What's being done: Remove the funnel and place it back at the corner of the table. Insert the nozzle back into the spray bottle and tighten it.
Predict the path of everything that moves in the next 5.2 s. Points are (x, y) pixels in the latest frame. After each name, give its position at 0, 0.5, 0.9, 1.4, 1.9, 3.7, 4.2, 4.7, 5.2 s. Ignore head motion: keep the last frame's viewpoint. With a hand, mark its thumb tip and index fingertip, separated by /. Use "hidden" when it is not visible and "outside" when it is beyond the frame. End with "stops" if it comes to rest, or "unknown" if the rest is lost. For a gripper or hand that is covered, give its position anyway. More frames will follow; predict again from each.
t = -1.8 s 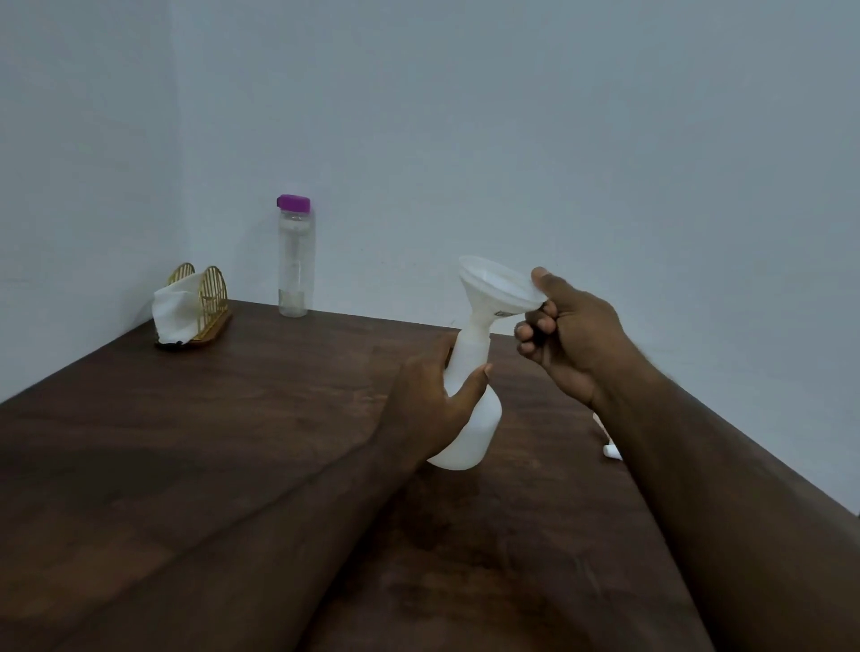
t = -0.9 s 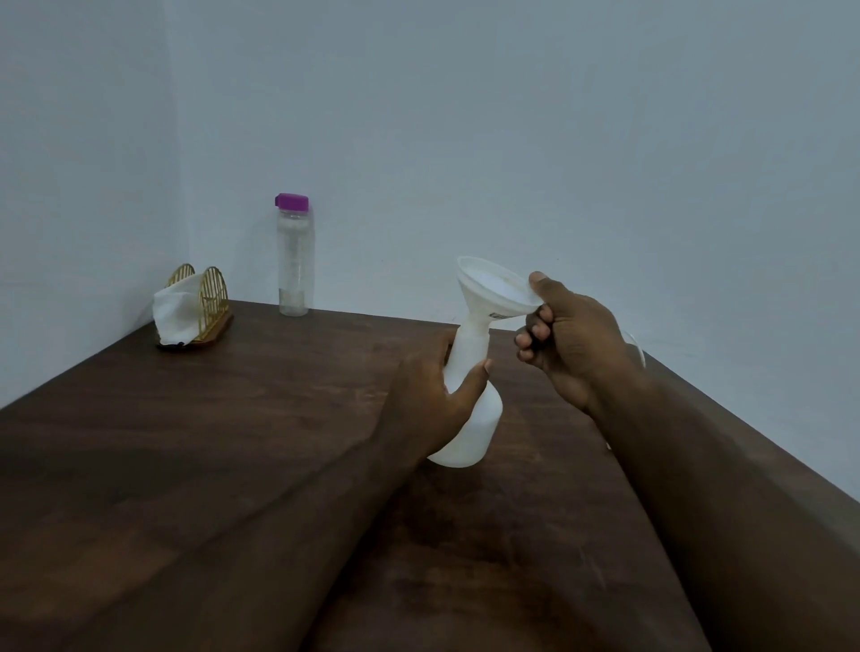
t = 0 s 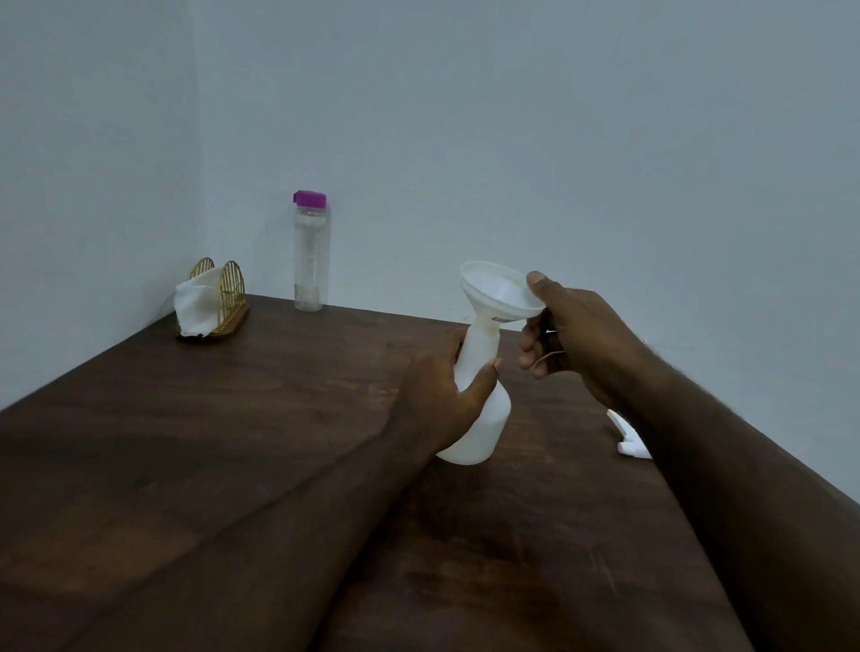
white plastic funnel: (496, 294) (559, 264) (555, 276) (549, 285) (543, 294) hidden hidden (358, 308) (358, 308)
translucent white spray bottle: (476, 403) (475, 403) (475, 402) (476, 402) (477, 402) (474, 380) stops
left hand: (501, 358)/(482, 336) (499, 358)/(480, 341) (498, 356)/(482, 340) (498, 355)/(481, 337) (499, 356)/(481, 335) (327, 367)/(315, 315) (326, 370)/(314, 319) (308, 366)/(308, 333) (544, 452)/(546, 436)
right hand: (533, 275)/(519, 320) (572, 295)/(570, 315) (563, 304)/(570, 324) (559, 302)/(569, 326) (563, 309)/(557, 331) unknown

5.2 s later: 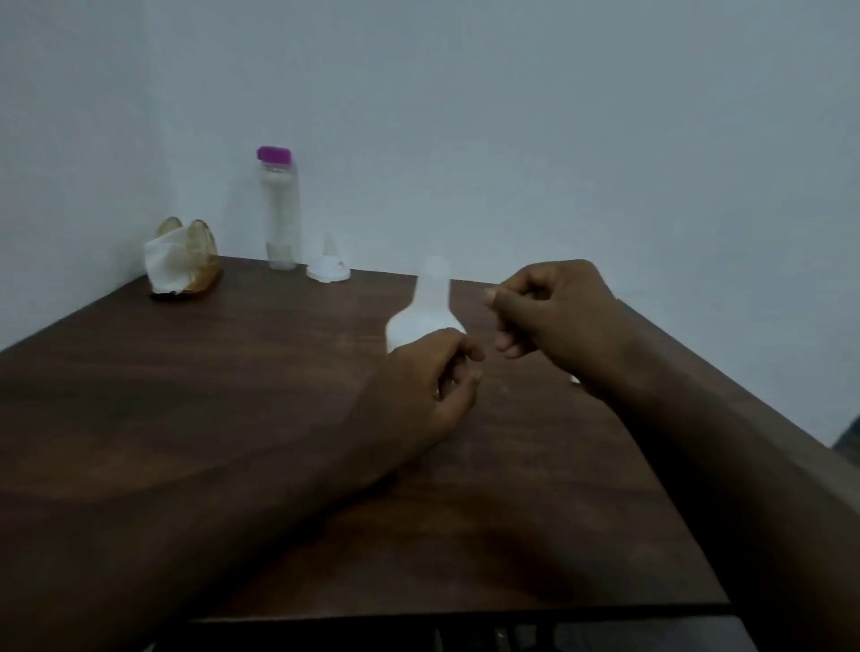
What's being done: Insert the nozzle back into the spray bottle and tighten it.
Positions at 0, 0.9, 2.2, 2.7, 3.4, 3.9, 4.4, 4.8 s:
translucent white spray bottle: (426, 320) (426, 320) (436, 335) stops
white trigger spray nozzle with tube: (590, 369) (579, 366) (598, 153) (586, 198) (586, 188) (554, 140) (555, 125) (536, 115)
left hand: (478, 371)/(481, 357) (551, 377)/(553, 368) (424, 278)/(420, 245) (427, 274)/(426, 248) (432, 265)/(431, 249) (437, 267)/(435, 252) (432, 256)/(441, 249) (433, 254)/(440, 248)
right hand: (489, 293)/(495, 312) (609, 386)/(576, 354) (587, 127)/(556, 164) (581, 179)/(554, 207) (576, 166)/(565, 187) (544, 137)/(517, 154) (549, 120)/(521, 137) (528, 114)/(501, 138)

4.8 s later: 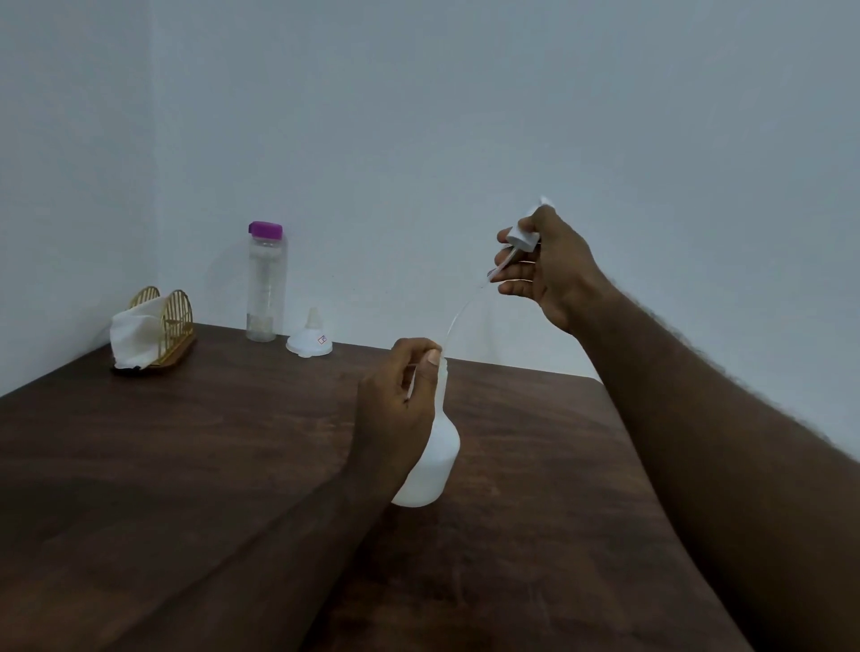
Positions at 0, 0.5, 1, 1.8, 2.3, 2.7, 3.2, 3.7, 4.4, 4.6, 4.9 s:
white trigger spray nozzle with tube: (532, 223) (469, 205) (453, 298) (446, 322) (451, 329) stops
left hand: (431, 352)/(437, 344) (441, 351)/(436, 354) (461, 381)/(436, 352) (442, 387)/(424, 345) (442, 397)/(395, 344) (452, 410)/(408, 351) (445, 411)/(426, 375) (444, 410)/(427, 375) (454, 400)/(428, 372) (442, 414)/(426, 375) (460, 431)/(430, 374)
right hand: (525, 222)/(499, 241) (466, 232)/(447, 239) (451, 322)/(440, 333) (427, 355)/(439, 349) (427, 362)/(425, 358) (418, 367)/(441, 357) (430, 361)/(445, 351) (433, 361)/(437, 360) (436, 360)/(431, 361) (426, 361)/(436, 359) (429, 359)/(427, 357)

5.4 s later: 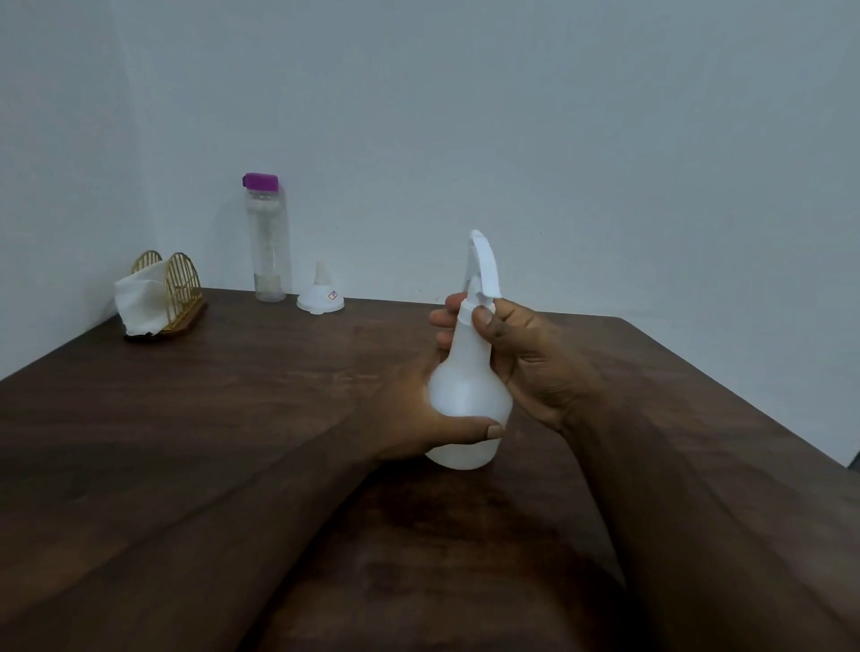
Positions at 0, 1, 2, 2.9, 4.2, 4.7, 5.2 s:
translucent white spray bottle: (469, 397) (462, 393) (460, 383) (458, 388) (452, 395) (451, 401) (449, 407)
white trigger spray nozzle with tube: (481, 270) (485, 271) (479, 269) (461, 263) (458, 267) (461, 268) (465, 276)
left hand: (502, 421)/(483, 357) (488, 420)/(459, 356) (502, 394)/(431, 331) (481, 429)/(465, 358) (490, 394)/(469, 343) unknown
right hand: (473, 310)/(447, 305) (473, 322)/(457, 326) (448, 326)/(449, 327) (465, 305)/(440, 307) (449, 302)/(433, 315) (451, 298)/(448, 318) (431, 318)/(446, 327)

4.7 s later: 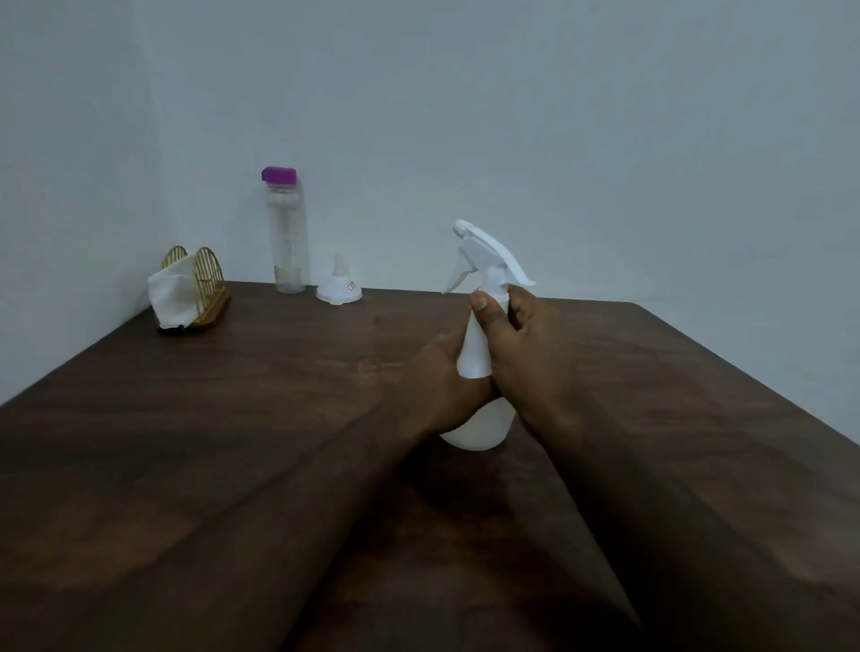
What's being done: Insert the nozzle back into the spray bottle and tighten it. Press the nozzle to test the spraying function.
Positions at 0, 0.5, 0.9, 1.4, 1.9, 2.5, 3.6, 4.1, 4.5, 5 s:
translucent white spray bottle: (480, 385) (478, 391) (486, 448) (494, 466) (493, 622) outside outside outside outside outside
white trigger spray nozzle with tube: (489, 257) (494, 264) (506, 289) (520, 298) (542, 376) outside outside outside outside outside
right hand: (480, 286)/(476, 305) (462, 306)/(476, 314) (462, 344)/(487, 300) (467, 344)/(485, 334) (473, 467)/(480, 443) outside outside outside outside outside

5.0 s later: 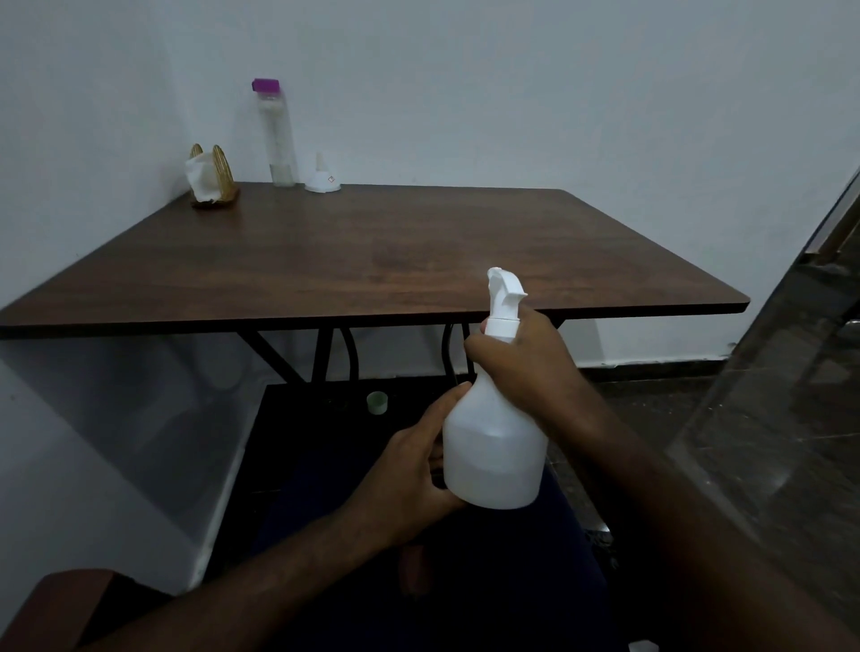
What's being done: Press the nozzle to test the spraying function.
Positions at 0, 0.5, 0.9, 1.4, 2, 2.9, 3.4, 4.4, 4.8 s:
translucent white spray bottle: (496, 430) (493, 431) (491, 430) (492, 428) (491, 427) (489, 425) (491, 430) (491, 433) (468, 384)
white trigger spray nozzle with tube: (505, 296) (506, 297) (508, 298) (507, 297) (509, 297) (509, 297) (516, 299) (518, 298) (488, 245)
left hand: (491, 479)/(471, 379) (487, 479)/(469, 378) (484, 480)/(469, 378) (486, 478)/(470, 377) (483, 479)/(470, 377) (477, 475)/(469, 376) (478, 480)/(471, 380) (478, 477)/(469, 382) (465, 430)/(442, 335)
right hand: (473, 344)/(485, 346) (472, 344)/(483, 347) (472, 341)/(483, 336) (474, 339)/(484, 346) (475, 336)/(486, 345) (461, 328)/(477, 330) (476, 327)/(487, 339) (480, 337)/(488, 337) (443, 278)/(489, 257)

